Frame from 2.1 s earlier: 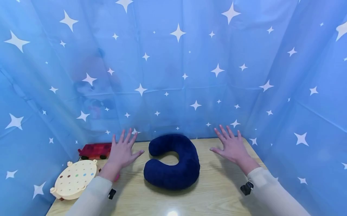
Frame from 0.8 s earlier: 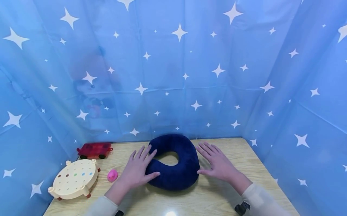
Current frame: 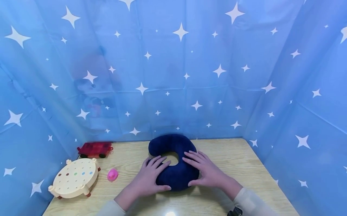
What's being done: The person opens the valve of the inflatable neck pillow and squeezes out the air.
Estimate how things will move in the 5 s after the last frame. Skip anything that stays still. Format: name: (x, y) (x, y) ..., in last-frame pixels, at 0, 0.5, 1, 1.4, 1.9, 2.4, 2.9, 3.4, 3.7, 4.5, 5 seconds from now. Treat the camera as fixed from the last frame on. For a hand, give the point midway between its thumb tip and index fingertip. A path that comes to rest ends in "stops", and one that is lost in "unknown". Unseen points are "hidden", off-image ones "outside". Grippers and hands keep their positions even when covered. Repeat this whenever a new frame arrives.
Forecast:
left hand: (175, 174) (176, 177) (174, 175) (167, 168) (171, 174) (177, 176) (174, 174) (176, 174) (180, 174) stops
right hand: (190, 172) (187, 175) (185, 176) (184, 182) (181, 182) (184, 179) (193, 175) (187, 176) (183, 175) (205, 173) (214, 179)

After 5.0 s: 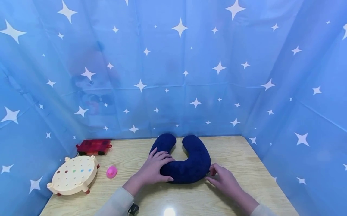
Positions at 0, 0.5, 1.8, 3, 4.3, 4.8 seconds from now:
right hand: (212, 176) (212, 174) (212, 175) (207, 179) (201, 182) (199, 183)

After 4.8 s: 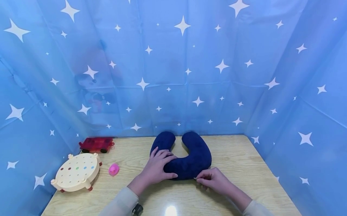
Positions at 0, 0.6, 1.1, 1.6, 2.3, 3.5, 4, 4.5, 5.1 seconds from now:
left hand: (182, 167) (182, 167) (182, 167) (182, 166) (179, 164) (174, 162) unknown
right hand: (201, 182) (195, 183) (189, 183) (187, 183) (185, 183) (180, 183) (175, 183) stops

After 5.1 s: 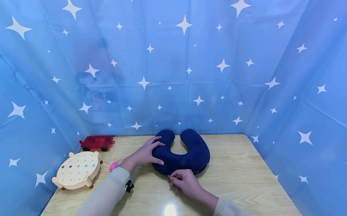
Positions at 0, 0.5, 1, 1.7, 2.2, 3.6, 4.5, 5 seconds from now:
left hand: (169, 154) (169, 155) (169, 155) (168, 155) (168, 155) (168, 155) (169, 154) (182, 166)
right hand: (173, 180) (169, 180) (164, 178) (160, 176) (158, 174) (183, 170) (189, 166) (189, 164)

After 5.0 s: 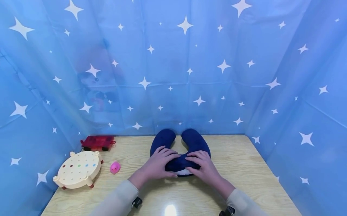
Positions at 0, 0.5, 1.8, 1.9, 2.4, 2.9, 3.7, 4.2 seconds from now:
left hand: (183, 166) (184, 162) (184, 156) (184, 156) (186, 164) stops
right hand: (189, 164) (189, 162) (189, 155) (189, 154) (188, 152) (189, 154) (191, 158) (191, 158)

